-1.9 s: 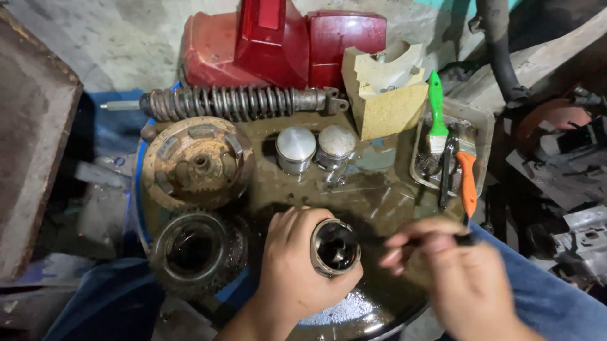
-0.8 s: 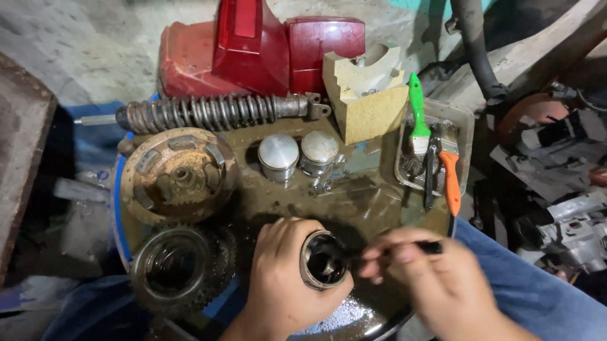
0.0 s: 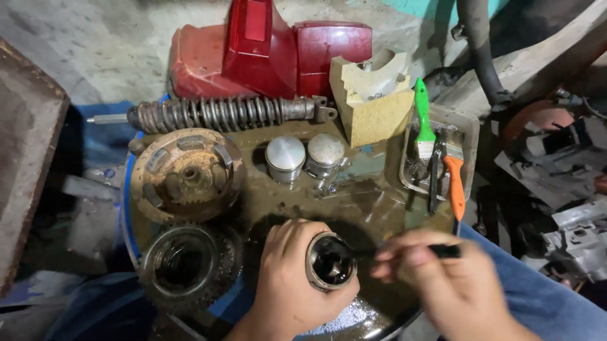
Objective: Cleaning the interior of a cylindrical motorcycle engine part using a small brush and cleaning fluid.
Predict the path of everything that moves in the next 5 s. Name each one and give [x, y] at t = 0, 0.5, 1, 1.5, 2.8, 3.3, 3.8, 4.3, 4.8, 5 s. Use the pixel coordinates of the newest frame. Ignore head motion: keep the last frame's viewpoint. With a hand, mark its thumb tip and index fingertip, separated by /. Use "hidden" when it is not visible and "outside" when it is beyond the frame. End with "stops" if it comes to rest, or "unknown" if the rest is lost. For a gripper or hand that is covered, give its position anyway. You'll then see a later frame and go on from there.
long black cleaning brush: [389, 253] [395, 253] [382, 267] [403, 257] [403, 255] [384, 269] [393, 263] [387, 262] [387, 267] [395, 262]
right hand: [410, 253]/[385, 255] [419, 257]/[395, 250] [392, 262]/[366, 263] [431, 255]/[404, 255] [435, 256]/[411, 246] [395, 275]/[367, 274] [422, 271]/[397, 260] [406, 268]/[380, 264] [403, 274]/[377, 276] [420, 267]/[395, 258]

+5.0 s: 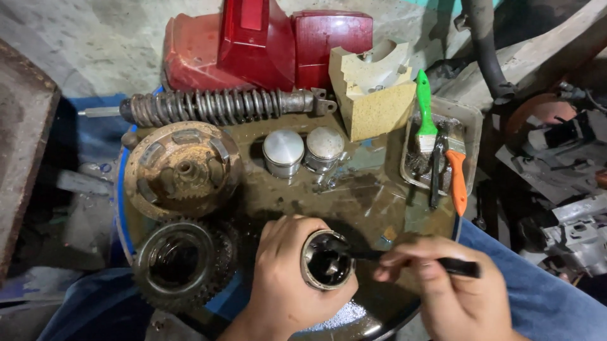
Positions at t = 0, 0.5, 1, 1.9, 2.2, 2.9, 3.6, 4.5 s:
long black cleaning brush: [396, 259] [383, 266] [405, 253] [390, 255] [388, 257] [405, 253] [399, 257] [413, 262]
left hand: [340, 260]/[327, 238] [351, 264]/[328, 238] [351, 265]/[330, 241] [345, 261]/[327, 237] [342, 261]/[328, 237] [347, 258]/[327, 238] [345, 260]/[328, 238] [350, 263]/[332, 242]
right hand: [422, 264]/[396, 255] [393, 267]/[366, 271] [435, 248]/[405, 250] [415, 257]/[388, 252] [409, 259]/[384, 256] [439, 255]/[416, 243] [431, 262]/[408, 253] [454, 269]/[422, 252]

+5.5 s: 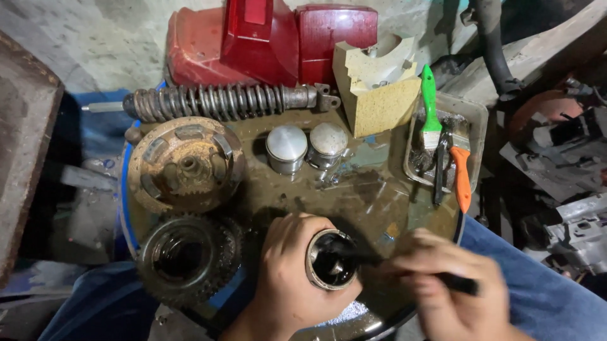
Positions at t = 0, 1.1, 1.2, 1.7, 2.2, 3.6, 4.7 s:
dirty hollow metal piston: [331, 260] [330, 264] [334, 266] [334, 271] [335, 273] [331, 266] [342, 277]
long black cleaning brush: [394, 266] [395, 272] [413, 273] [397, 283] [400, 292] [394, 281] [509, 222]
left hand: [349, 262]/[331, 235] [349, 268]/[333, 240] [353, 267]/[335, 244] [354, 270]/[336, 246] [355, 268]/[336, 247] [344, 263]/[330, 243] [350, 257]/[340, 241]
right hand: [416, 283]/[391, 268] [417, 291]/[390, 273] [452, 287]/[413, 270] [412, 309]/[385, 290] [429, 330]/[387, 305] [412, 309]/[381, 289] [539, 219]/[535, 233]

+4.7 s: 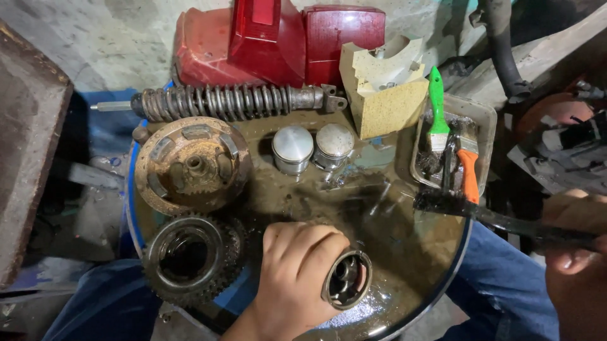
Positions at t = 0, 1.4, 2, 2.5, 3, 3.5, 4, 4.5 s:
dirty hollow metal piston: [346, 279] [319, 253] [317, 250] [335, 263] [320, 265] [339, 281] [336, 280] [323, 283]
long black cleaning brush: [517, 226] [490, 218] [489, 216] [502, 194] [491, 206] [459, 257] [443, 276] [468, 279]
left hand: [354, 260]/[345, 243] [355, 256]/[326, 233] [355, 258]/[332, 241] [366, 272]/[341, 243] [360, 283]/[343, 260] [375, 289]/[348, 260] [373, 289]/[347, 261] [366, 287]/[339, 253]
right hand: [548, 224]/[543, 238] [556, 228]/[505, 208] [553, 221]/[505, 207] [580, 193]/[539, 187] [575, 207]/[529, 196] [518, 256]/[471, 252] [491, 280]/[450, 269] [538, 288]/[474, 280]

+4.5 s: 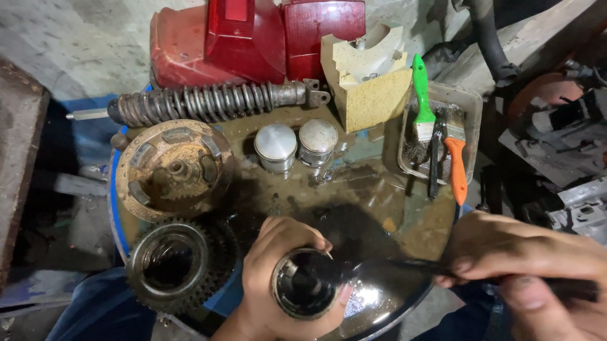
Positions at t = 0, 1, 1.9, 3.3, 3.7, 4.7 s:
dirty hollow metal piston: [305, 283] [316, 277] [326, 266] [319, 258] stops
long black cleaning brush: [446, 272] [442, 274] [375, 302] [385, 278] [385, 276] [372, 277]
left hand: [349, 284]/[321, 251] [356, 283]/[326, 250] [359, 281]/[328, 245] [342, 265]/[320, 238] [343, 265]/[322, 239] [351, 269]/[321, 234]
right hand: [513, 279]/[453, 273] [505, 272]/[451, 263] [377, 327]/[359, 296] [419, 293]/[388, 276] [420, 291]/[390, 273] [383, 288]/[366, 276]

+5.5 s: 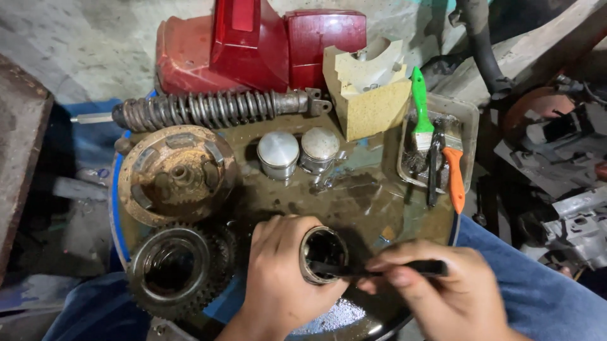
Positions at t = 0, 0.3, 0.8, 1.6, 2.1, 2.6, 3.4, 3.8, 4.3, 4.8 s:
long black cleaning brush: [375, 271] [371, 270] [381, 270] [372, 275] [386, 260] [369, 267] [379, 272] [370, 285] [399, 265] [372, 280]
left hand: [343, 260]/[321, 235] [340, 258]/[320, 235] [343, 260]/[324, 237] [337, 260]/[323, 238] [340, 262]/[326, 236] [342, 256]/[319, 246] [333, 263]/[319, 243] [344, 265]/[325, 240] [342, 264]/[327, 243] [340, 272]/[323, 239]
right hand: [388, 272]/[371, 267] [381, 271]/[368, 266] [395, 264]/[378, 263] [371, 279]/[360, 270] [413, 259]/[394, 253] [385, 264]/[365, 265] [408, 277]/[389, 264] [378, 289]/[355, 288] [437, 264]/[408, 260] [382, 281]/[359, 278]

